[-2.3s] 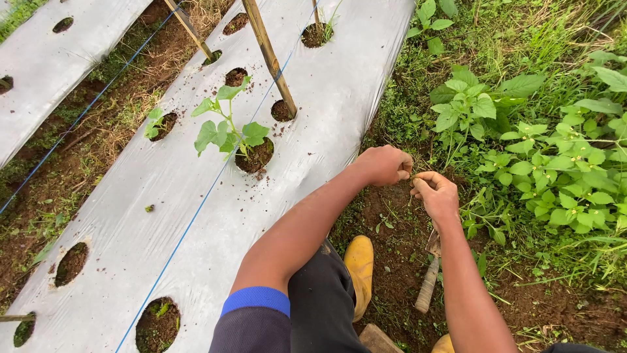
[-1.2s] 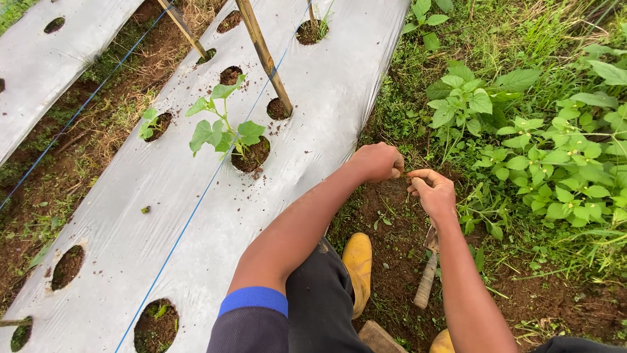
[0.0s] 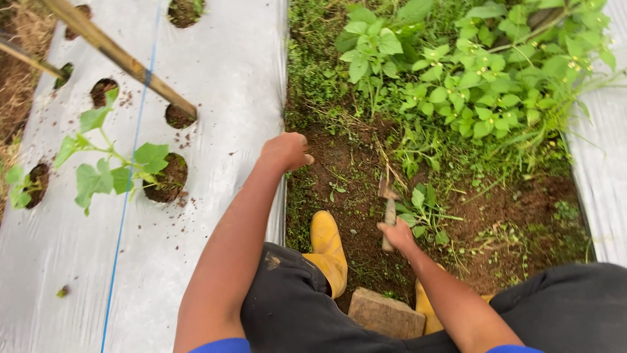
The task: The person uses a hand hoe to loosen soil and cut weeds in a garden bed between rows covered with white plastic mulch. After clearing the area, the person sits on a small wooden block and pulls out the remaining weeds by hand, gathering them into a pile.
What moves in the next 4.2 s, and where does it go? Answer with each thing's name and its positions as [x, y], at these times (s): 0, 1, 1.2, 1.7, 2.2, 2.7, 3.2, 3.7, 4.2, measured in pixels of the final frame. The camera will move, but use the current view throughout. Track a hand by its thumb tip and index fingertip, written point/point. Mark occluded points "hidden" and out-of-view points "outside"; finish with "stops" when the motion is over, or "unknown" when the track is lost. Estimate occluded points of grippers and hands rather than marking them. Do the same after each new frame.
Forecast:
hand hoe with wooden handle: [389, 199] [425, 168] [470, 150] [553, 213] [518, 170] [527, 170] [523, 171] [479, 200] [532, 172]
left hand: [314, 161]/[305, 151] [319, 158]/[312, 150] [318, 152]/[309, 143] [267, 151]/[255, 137] [272, 147]/[260, 135] [269, 150]/[261, 138] [253, 164]/[245, 152] stops
right hand: [372, 226]/[389, 221] [464, 191]/[454, 185] [505, 186]/[500, 173] [536, 246]/[534, 252] [503, 198]/[504, 203] [511, 195]/[511, 199] [508, 198]/[509, 202] [486, 233]/[489, 236] [514, 206]/[522, 206]

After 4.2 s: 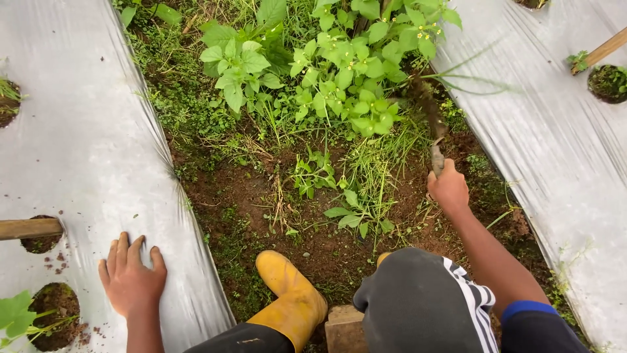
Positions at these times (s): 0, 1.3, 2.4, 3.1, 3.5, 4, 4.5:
hand hoe with wooden handle: [436, 135] [429, 137] [437, 128] [398, 164] [394, 158] [375, 179] [397, 191]
right hand: [432, 176]/[439, 173] [424, 179]/[426, 174] [426, 169]/[430, 162] [397, 203]/[399, 198] [395, 198]/[397, 200] [386, 210]/[392, 199] [415, 252]/[420, 242]

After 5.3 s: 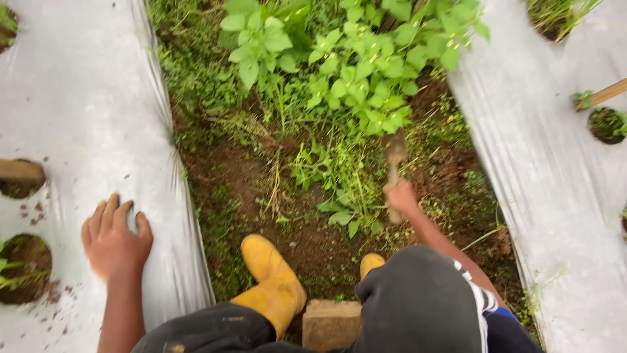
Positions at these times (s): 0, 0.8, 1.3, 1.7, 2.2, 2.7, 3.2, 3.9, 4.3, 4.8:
hand hoe with wooden handle: [395, 162] [427, 131] [401, 137] [412, 132] [397, 145] [402, 145] [387, 154] [424, 154] [430, 177] [421, 169]
right hand: [389, 188]/[390, 186] [405, 167]/[408, 163] [393, 173]/[394, 169] [402, 170]/[406, 168] [387, 177]/[387, 171] [398, 181]/[400, 178] [377, 187]/[380, 181] [419, 188]/[419, 192] [418, 216]/[419, 211] [413, 208]/[413, 206]

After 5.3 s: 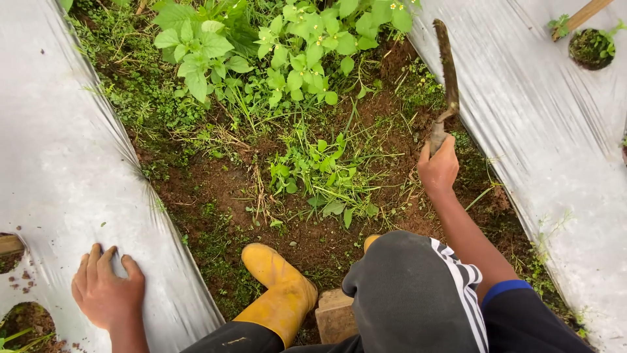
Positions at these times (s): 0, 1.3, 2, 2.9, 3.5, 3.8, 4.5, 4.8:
hand hoe with wooden handle: [449, 106] [382, 102] [386, 111] [386, 102] [349, 127] [351, 149] [374, 170] [401, 172]
right hand: [427, 145]/[433, 145] [379, 141]/[382, 135] [378, 147]/[381, 145] [377, 140]/[379, 136] [361, 161]/[363, 159] [373, 184]/[372, 181] [379, 209]/[380, 207] [397, 211]/[396, 210]

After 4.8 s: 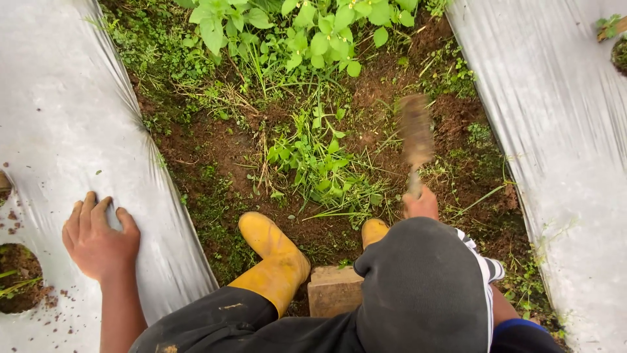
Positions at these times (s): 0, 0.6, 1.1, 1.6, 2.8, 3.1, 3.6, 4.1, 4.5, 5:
hand hoe with wooden handle: [416, 157] [404, 162] [335, 124] [264, 123] [378, 148] [412, 185] [356, 178] [292, 170] [318, 186] [494, 284]
bunch of cut green weeds: [321, 165] [321, 165] [321, 165] [321, 165] [356, 217] [353, 203] [353, 203] [353, 203] [343, 208] outside
right hand: [406, 196]/[405, 195] [405, 199]/[419, 185] [360, 159]/[364, 159] [292, 134]/[274, 126] [411, 171]/[398, 160] [465, 262]/[463, 233] outside/[472, 331] [325, 188]/[310, 167] [352, 201]/[334, 186] [524, 323]/[502, 287]

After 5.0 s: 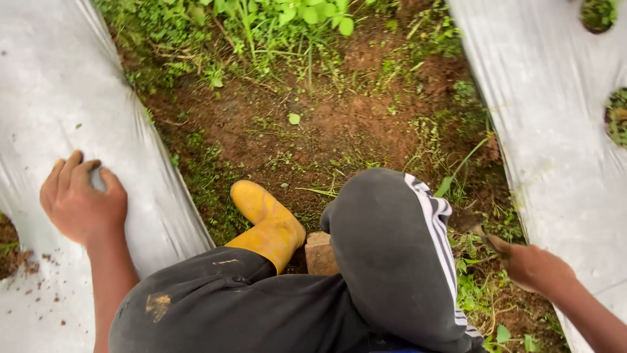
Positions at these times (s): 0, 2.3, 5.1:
hand hoe with wooden handle: [478, 230] [488, 65] hidden
left hand: [96, 168]/[93, 161] [122, 161]/[97, 143] unknown
right hand: [506, 260]/[485, 232] [544, 77]/[541, 54] outside

